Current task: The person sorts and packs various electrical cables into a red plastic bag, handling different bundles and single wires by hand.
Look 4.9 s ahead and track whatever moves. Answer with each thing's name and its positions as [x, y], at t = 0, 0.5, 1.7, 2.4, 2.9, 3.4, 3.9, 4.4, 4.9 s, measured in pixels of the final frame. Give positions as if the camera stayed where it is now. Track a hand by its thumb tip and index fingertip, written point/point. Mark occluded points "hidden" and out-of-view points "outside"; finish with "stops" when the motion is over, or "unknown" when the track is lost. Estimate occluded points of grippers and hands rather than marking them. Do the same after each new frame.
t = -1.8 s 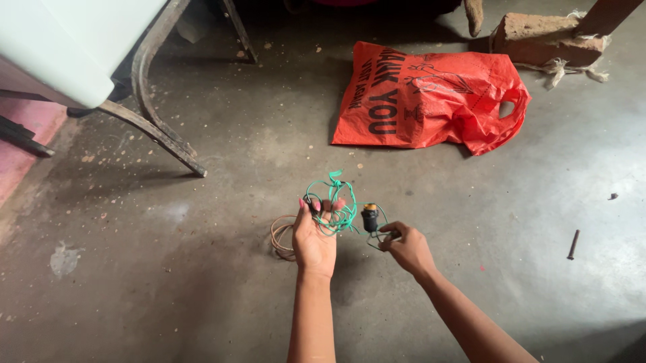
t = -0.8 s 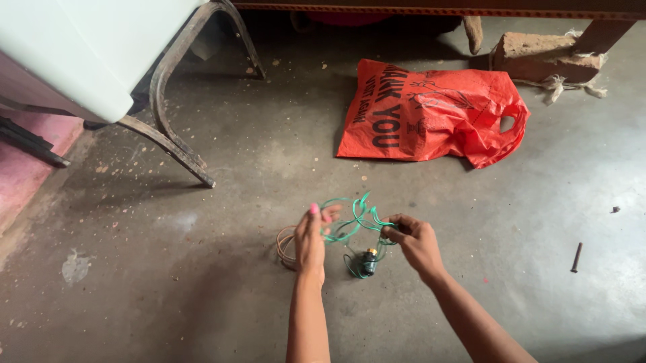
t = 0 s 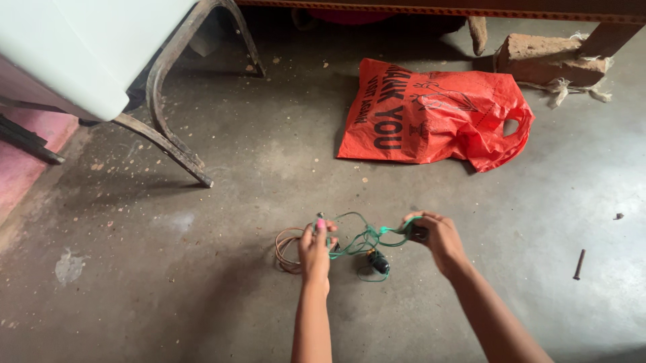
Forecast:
green wire with black bulb holder: [369, 242] [377, 255] [330, 248] [362, 230] [379, 236] [388, 215] [387, 241] [391, 247] [391, 257]
left hand: [322, 224]/[332, 229] [355, 249]/[365, 232] [235, 244]/[246, 254] [316, 225]/[327, 238] [343, 262]/[328, 240] [298, 239]/[287, 226] [327, 233]/[321, 217] [318, 243]/[311, 231] [346, 252]/[348, 235]
right hand: [418, 219]/[406, 221] [408, 220]/[399, 220] [482, 203]/[478, 196] [358, 257]/[366, 237] [391, 229]/[390, 245] [456, 192]/[450, 202] [399, 211]/[406, 196] [379, 227]/[383, 229] [368, 227]/[364, 235]

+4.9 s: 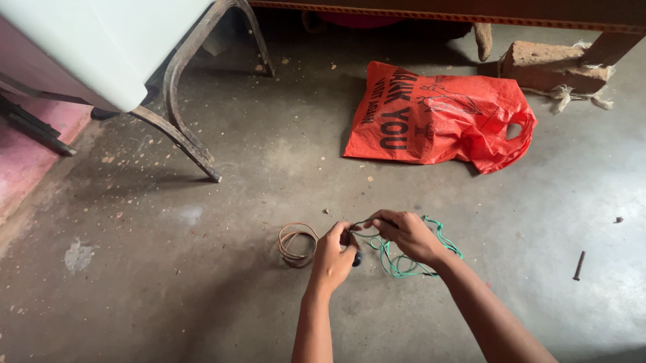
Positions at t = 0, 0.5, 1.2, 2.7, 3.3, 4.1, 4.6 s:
green wire with black bulb holder: [396, 252] [384, 232] [352, 199] [403, 228] [356, 235] [335, 211] [359, 223]
left hand: [352, 246]/[354, 230] [363, 227]/[357, 230] [252, 201]/[265, 207] [401, 228]/[408, 245] [327, 196]/[336, 208] [267, 194]/[278, 196] [384, 213]/[374, 236]
right hand: [374, 222]/[370, 230] [383, 228]/[382, 226] [422, 197]/[430, 204] [410, 159]/[402, 160] [368, 230]/[367, 250] [450, 206]/[452, 221] [416, 206]/[405, 213]

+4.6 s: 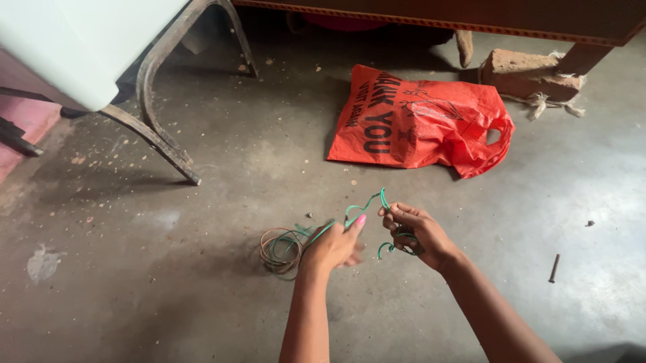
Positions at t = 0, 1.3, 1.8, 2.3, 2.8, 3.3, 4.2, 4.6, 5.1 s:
green wire with black bulb holder: [338, 227] [323, 240] [317, 235] [300, 242] [322, 237] [320, 239] [290, 257] [283, 263] [284, 260]
left hand: [363, 217]/[353, 240] [320, 191]/[315, 200] [306, 183]/[302, 198] [340, 200]/[347, 182] [336, 192]/[330, 193] [315, 191]/[311, 195] [335, 206]/[335, 216] [335, 204]/[334, 215] [350, 199]/[336, 218]
right hand: [394, 209]/[384, 217] [378, 211]/[389, 231] [399, 200]/[396, 207] [380, 197]/[370, 204] [371, 211]/[370, 230] [368, 227]/[352, 232] [346, 234]/[355, 240] [353, 234]/[355, 250] [347, 239]/[353, 246]

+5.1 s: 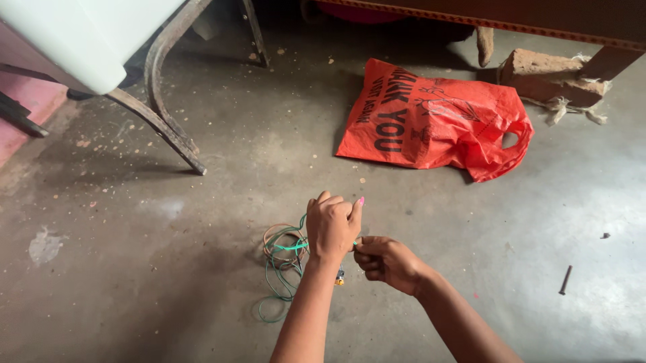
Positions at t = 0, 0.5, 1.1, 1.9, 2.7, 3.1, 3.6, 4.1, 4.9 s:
green wire with black bulb holder: [291, 260] [290, 256] [289, 256] [290, 262] [309, 273] [336, 262] [325, 257] [335, 257] [361, 247]
left hand: [362, 201]/[347, 220] [347, 197]/[344, 214] [356, 192]/[346, 207] [345, 221]/[347, 222] [385, 245]/[378, 245] [380, 221]/[368, 215] [365, 223]/[367, 235] [380, 250]/[379, 252] [367, 219]/[348, 227]
right hand: [357, 242]/[364, 250] [358, 237]/[358, 254] [357, 242]/[357, 255] [393, 222]/[378, 212] [395, 219]/[395, 185] [385, 228]/[366, 238] [402, 206]/[388, 213] [419, 192]/[408, 194] [388, 232]/[380, 254]

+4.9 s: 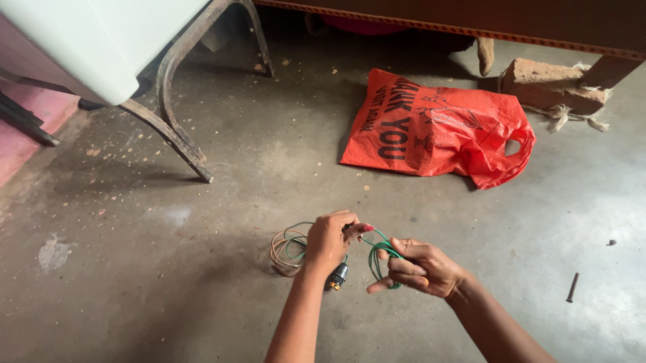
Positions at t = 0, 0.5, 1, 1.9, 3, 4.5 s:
green wire with black bulb holder: [368, 252] [379, 223] [403, 227] [372, 254] [404, 236] [406, 220]
left hand: [373, 225]/[355, 232] [365, 238]/[365, 248] [383, 245]/[385, 259] [379, 227]/[374, 226] [384, 261]/[374, 258] [375, 253]/[379, 258]
right hand: [394, 237]/[387, 258] [421, 194]/[411, 204] [446, 182]/[436, 186] [391, 229]/[389, 244] [423, 189]/[420, 198] [462, 181]/[451, 182]

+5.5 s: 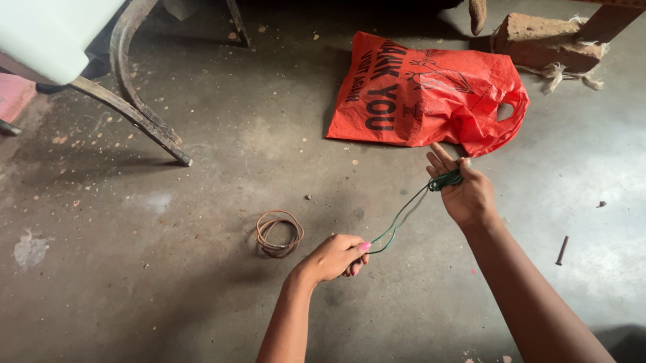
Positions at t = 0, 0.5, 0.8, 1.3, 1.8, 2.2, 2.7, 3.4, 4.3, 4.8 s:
green wire with black bulb holder: [419, 197] [383, 209] [378, 217] [385, 210] [382, 207] [389, 206] [386, 211] [377, 223] [375, 233] [380, 234]
left hand: [370, 242]/[361, 263] [355, 195]/[341, 206] [354, 210]/[352, 229] [370, 212]/[386, 211] [372, 204]/[378, 217] [389, 212]/[380, 208] [381, 208]/[384, 213] [364, 200]/[371, 218] [360, 200]/[371, 212] [369, 208]/[379, 222]
right hand: [467, 156]/[456, 157] [396, 210]/[375, 220] [391, 203]/[366, 216] [399, 186]/[377, 180] [404, 185]/[401, 208] [412, 180]/[418, 212] [405, 184]/[407, 203] [387, 186]/[398, 211] [384, 187]/[378, 215] [398, 192]/[390, 220]

